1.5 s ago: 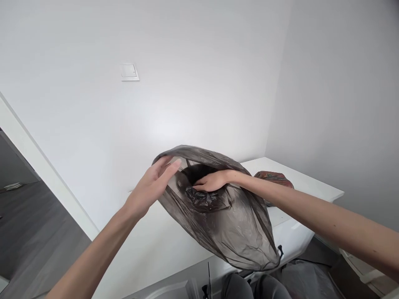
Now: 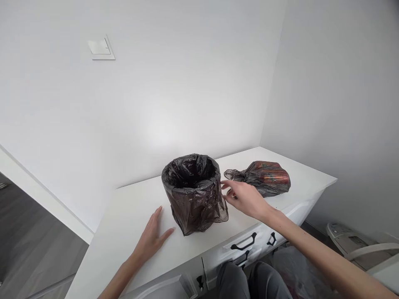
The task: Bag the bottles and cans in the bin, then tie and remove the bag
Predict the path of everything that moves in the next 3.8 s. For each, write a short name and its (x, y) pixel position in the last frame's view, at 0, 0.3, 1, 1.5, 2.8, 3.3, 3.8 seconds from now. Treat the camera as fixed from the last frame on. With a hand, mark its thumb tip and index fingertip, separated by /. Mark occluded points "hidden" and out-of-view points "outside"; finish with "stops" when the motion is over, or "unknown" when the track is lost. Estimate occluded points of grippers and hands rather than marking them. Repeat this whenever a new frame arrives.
small bin lined with a dark bag: (194, 193) (192, 193) (215, 156) (228, 158) (230, 155) stops
left hand: (172, 229)/(162, 205) (168, 224)/(164, 209) (167, 227)/(167, 217) (168, 227)/(167, 217) (166, 222)/(164, 212) stops
right hand: (226, 199)/(218, 185) (205, 197)/(202, 183) (215, 153)/(219, 150) (227, 150)/(231, 144) (219, 206)/(219, 206) stops

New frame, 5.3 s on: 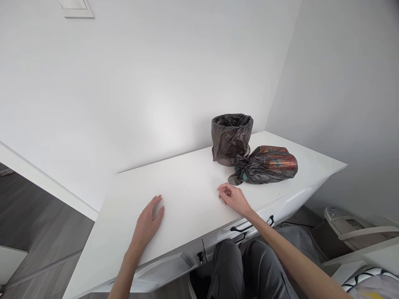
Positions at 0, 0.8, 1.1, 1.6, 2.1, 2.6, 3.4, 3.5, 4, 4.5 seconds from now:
dark translucent plastic bag with handles: (266, 165) (266, 165) (266, 165) (266, 165) (266, 165) (266, 165) (263, 166) (262, 166) (237, 180) (194, 196)
right hand: (220, 192)/(219, 191) (220, 193)/(219, 192) (220, 193)/(219, 191) (221, 192)/(220, 191) (221, 192)/(220, 190) (221, 192)/(219, 191) (244, 183)/(241, 175) (243, 183)/(240, 175) (223, 201)/(219, 189) (195, 216)/(188, 212)

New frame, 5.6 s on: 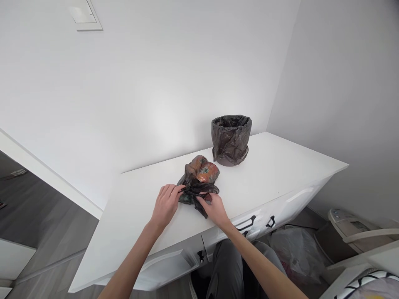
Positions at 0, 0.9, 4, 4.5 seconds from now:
dark translucent plastic bag with handles: (199, 181) (199, 179) (185, 205) (185, 205)
clear bottle with teal cap: hidden hidden (106, 178) (120, 182)
orange soda can: (208, 174) (211, 171) (211, 191) (211, 191)
orange soda can: (197, 164) (198, 165) (201, 179) (201, 179)
left hand: (181, 194)/(186, 189) (184, 189)/(187, 188) (92, 167)/(81, 163) (119, 170)/(106, 170)
right hand: (199, 197)/(199, 195) (202, 196)/(201, 197) (225, 185)/(224, 187) (225, 184)/(224, 186)

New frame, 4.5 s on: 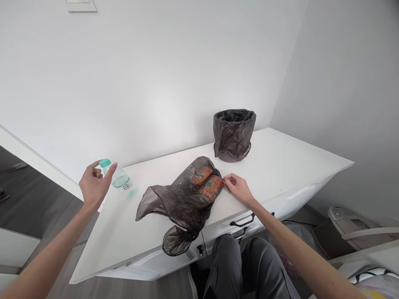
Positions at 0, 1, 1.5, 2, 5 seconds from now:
clear bottle with teal cap: hidden hidden hidden (92, 202) (113, 191)
orange soda can: (211, 188) (211, 188) (211, 188) (211, 188) (96, 236)

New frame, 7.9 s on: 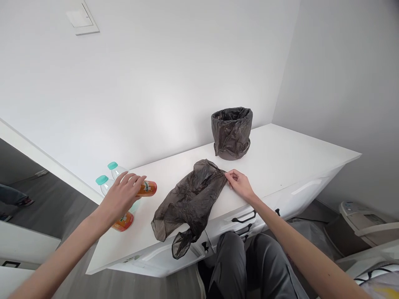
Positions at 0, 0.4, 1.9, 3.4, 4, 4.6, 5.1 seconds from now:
dark translucent plastic bag with handles: (190, 200) (191, 200) (196, 205) (198, 205) (184, 202) (209, 208) (187, 221)
left hand: (139, 191)/(147, 179) (135, 188)/(149, 178) (167, 218)/(177, 203) (173, 226)/(183, 222) (220, 199)/(220, 185) (180, 202)/(182, 189) (199, 242)/(209, 232)
right hand: (225, 173)/(228, 178) (225, 172)/(228, 179) (239, 179)/(240, 170) (242, 204)/(236, 198) (228, 190)/(231, 192) (245, 214)/(266, 225) (181, 211)/(181, 231)

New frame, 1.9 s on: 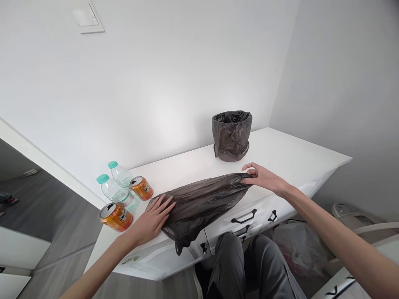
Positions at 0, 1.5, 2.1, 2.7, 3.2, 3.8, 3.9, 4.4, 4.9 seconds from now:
dark translucent plastic bag with handles: (198, 205) (200, 205) (186, 202) (211, 207) (190, 220) (186, 226) (186, 224) (184, 217) (184, 214)
left hand: (169, 218)/(178, 203) (175, 226)/(184, 222) (222, 199)/(221, 185) (181, 202)/(183, 189) (201, 242)/(211, 232) (182, 254)/(186, 233) (178, 245)/(189, 231) (172, 221)/(173, 209) (187, 224)/(190, 206)
right hand: (241, 179)/(241, 171) (243, 204)/(236, 199) (229, 190)/(232, 192) (247, 213)/(267, 223) (186, 209)/(185, 229) (177, 199)/(175, 211) (177, 207)/(176, 209) (192, 204)/(191, 205) (193, 205)/(187, 197)

